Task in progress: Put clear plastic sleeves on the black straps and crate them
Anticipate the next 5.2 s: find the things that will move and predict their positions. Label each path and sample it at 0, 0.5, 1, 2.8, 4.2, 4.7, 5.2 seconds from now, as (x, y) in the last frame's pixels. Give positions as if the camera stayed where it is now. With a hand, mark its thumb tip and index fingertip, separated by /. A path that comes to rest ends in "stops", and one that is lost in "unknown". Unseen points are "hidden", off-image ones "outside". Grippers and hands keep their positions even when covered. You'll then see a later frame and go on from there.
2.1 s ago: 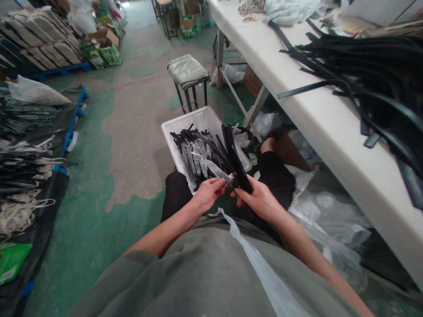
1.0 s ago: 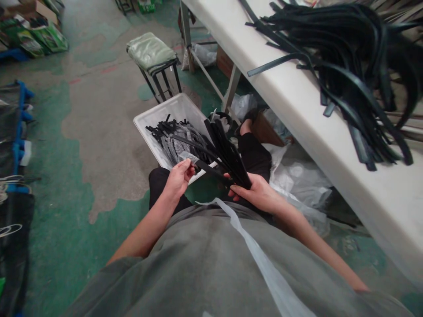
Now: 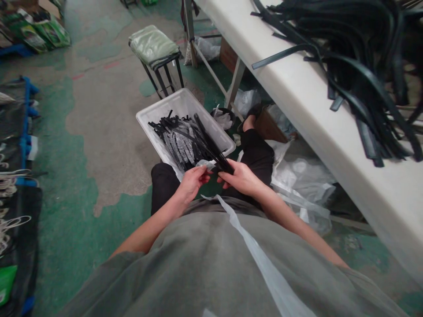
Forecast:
bundle of black straps: (213, 148) (218, 145) (227, 154) (284, 136) (257, 141) (258, 133) (259, 127)
black strap: (213, 166) (212, 165) (209, 169) (231, 166) hidden hidden hidden
clear plastic sleeve: (205, 165) (204, 162) (206, 166) (205, 178) hidden hidden hidden
clear plastic sleeve: (256, 252) (256, 252) (256, 252) (256, 252) (250, 251) (236, 167) (222, 150)
left hand: (208, 166)/(209, 171) (207, 161)/(206, 167) (191, 154)/(200, 158) (210, 184)/(205, 186) (249, 234)/(258, 226) (220, 153)/(226, 153) (207, 148)/(203, 156)
right hand: (220, 174)/(214, 167) (218, 175)/(214, 170) (227, 187)/(219, 182) (259, 163)/(255, 159) (242, 160)/(241, 159) (249, 152)/(234, 159) (235, 156)/(235, 154)

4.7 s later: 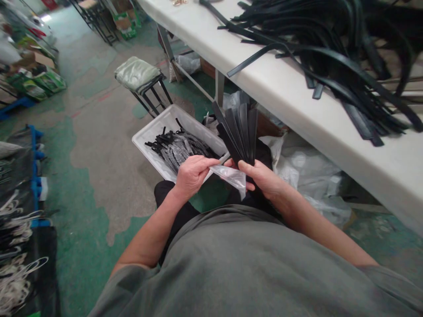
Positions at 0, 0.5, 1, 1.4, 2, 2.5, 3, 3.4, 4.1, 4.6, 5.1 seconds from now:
bundle of black straps: (241, 141) (242, 134) (231, 134) (230, 141) (233, 145) (210, 148) (207, 149) (210, 146) (209, 151) (211, 153) (231, 164)
clear plastic sleeve: (229, 176) (214, 162) (214, 167) (188, 159) (178, 161) (188, 164) (175, 162) (181, 172) (181, 168) hidden hidden
black strap: hidden hidden hidden (214, 149) (203, 168) (200, 168) (196, 174) (201, 178) (203, 183) (210, 181) (217, 190)
left hand: (210, 166)/(217, 164) (199, 162)/(196, 171) (222, 178)/(220, 179) (197, 161)/(196, 165) (177, 157)/(180, 163) (197, 166)/(198, 171) (195, 171)/(194, 172) (194, 173)/(193, 176) (197, 174)/(195, 174) (198, 173)/(198, 176) (205, 185)/(200, 189)
right hand: (235, 162)/(225, 169) (225, 166)/(225, 163) (216, 165)/(218, 164) (226, 160)/(222, 176) (218, 177)/(221, 175) (211, 174)/(212, 171) (209, 181)/(206, 170) (209, 177)/(204, 166) (209, 183)/(204, 170) (214, 182)/(208, 171) (231, 200)/(225, 189)

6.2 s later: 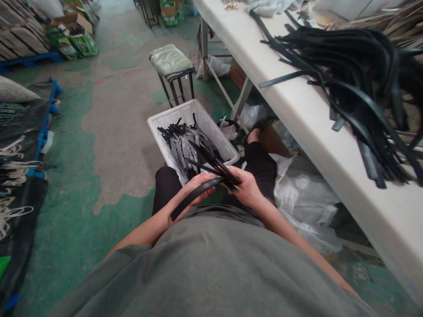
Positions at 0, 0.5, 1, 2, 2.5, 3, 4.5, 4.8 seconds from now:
bundle of black straps: (218, 167) (252, 162) (265, 129) (288, 136) (298, 152) (248, 167) (417, 237) (278, 161)
clear plastic sleeve: hidden (208, 177) (214, 204) (223, 189) (198, 185) hidden hidden hidden
black strap: hidden (211, 180) (222, 154) (238, 178) (227, 185) (179, 112) hidden hidden
clear plastic sleeve: hidden hidden hidden hidden hidden hidden (289, 172) (224, 142)
left hand: (212, 176)/(209, 176) (177, 142)/(186, 140) (214, 170)/(217, 171) (228, 191)/(224, 193) (194, 165)/(194, 167) (168, 128)/(168, 126) (278, 167)/(267, 167) (222, 156)/(216, 155)
right hand: (221, 183)/(217, 177) (235, 190)/(241, 202) (244, 153)/(234, 151) (255, 163)/(247, 163) (266, 172)/(258, 171) (240, 195)/(233, 189) (382, 254)/(354, 250) (261, 183)/(247, 183)

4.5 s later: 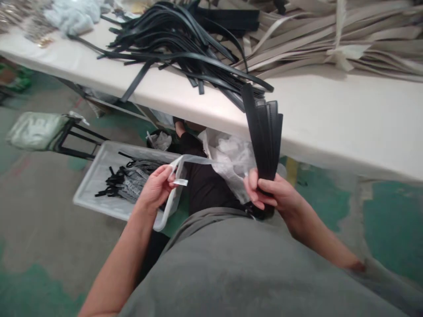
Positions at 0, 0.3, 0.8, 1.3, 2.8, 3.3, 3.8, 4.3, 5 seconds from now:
bundle of black straps: (266, 150) (163, 167) (114, 179) (116, 179) (122, 181) (132, 171) (148, 166) (161, 172) (159, 178)
clear plastic sleeve: (188, 160) (106, 194) (146, 214) (147, 215) (156, 203) (152, 205) (130, 215) (122, 215) (124, 216)
black strap: hidden hidden hidden (103, 207) (116, 200) (112, 195) (137, 202) (148, 208) (147, 209)
left hand: (173, 168)/(173, 170) (111, 211)/(115, 207) (142, 216)/(146, 216) (141, 204)/(144, 206) (170, 213)/(169, 209) (165, 218)/(171, 219) (120, 208)/(122, 214) (115, 213)/(121, 215) (119, 211)/(124, 215)
right hand: (258, 183)/(253, 189) (160, 203)/(161, 204) (132, 208)/(137, 205) (136, 200)/(140, 198) (143, 192)/(147, 190) (142, 192)/(148, 189) (148, 198)/(159, 197) (162, 207)/(170, 202) (164, 206)/(171, 202)

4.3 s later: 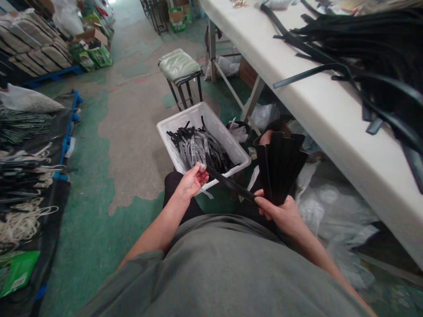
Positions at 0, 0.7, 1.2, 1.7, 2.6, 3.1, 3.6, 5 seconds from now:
bundle of black straps: (278, 171) (261, 172) (272, 173) (242, 164) (238, 175) (237, 170) (249, 173) (259, 158)
clear plastic sleeve: (202, 168) (203, 170) (202, 169) (207, 168) (202, 174) (203, 173) (204, 169) (214, 197)
black strap: (230, 183) (226, 183) (232, 183) (217, 175) (218, 184) (218, 181) (225, 183) (216, 154)
left hand: (199, 162)/(202, 168) (203, 164)/(203, 170) (210, 168)/(206, 169) (233, 186)/(231, 188) (219, 186)/(220, 181) (220, 185)/(221, 179) (213, 176)/(212, 169) (207, 169)/(209, 165)
right hand: (253, 198)/(254, 197) (248, 196)/(249, 197) (260, 195)/(263, 200) (240, 189)/(238, 189) (233, 195)/(228, 182) (235, 192)/(230, 181) (247, 199)/(240, 187) (245, 187)/(246, 188)

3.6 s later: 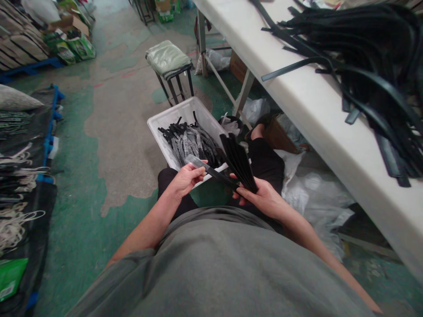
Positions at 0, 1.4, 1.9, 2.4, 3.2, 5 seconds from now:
bundle of black straps: (239, 165) (248, 149) (267, 143) (277, 157) (252, 172) (353, 271)
clear plastic sleeve: (196, 163) (207, 189) (222, 182) (224, 192) hidden hidden
black strap: (217, 175) (207, 148) (229, 169) (236, 189) hidden hidden
left hand: (205, 169)/(205, 162) (200, 163)/(201, 159) (214, 184)/(221, 174) (225, 190)/(225, 191) unknown
right hand: (238, 189)/(231, 179) (235, 177)/(237, 179) (244, 170)/(239, 172) (245, 182)/(248, 183) (245, 197)/(239, 196) (334, 256)/(331, 255)

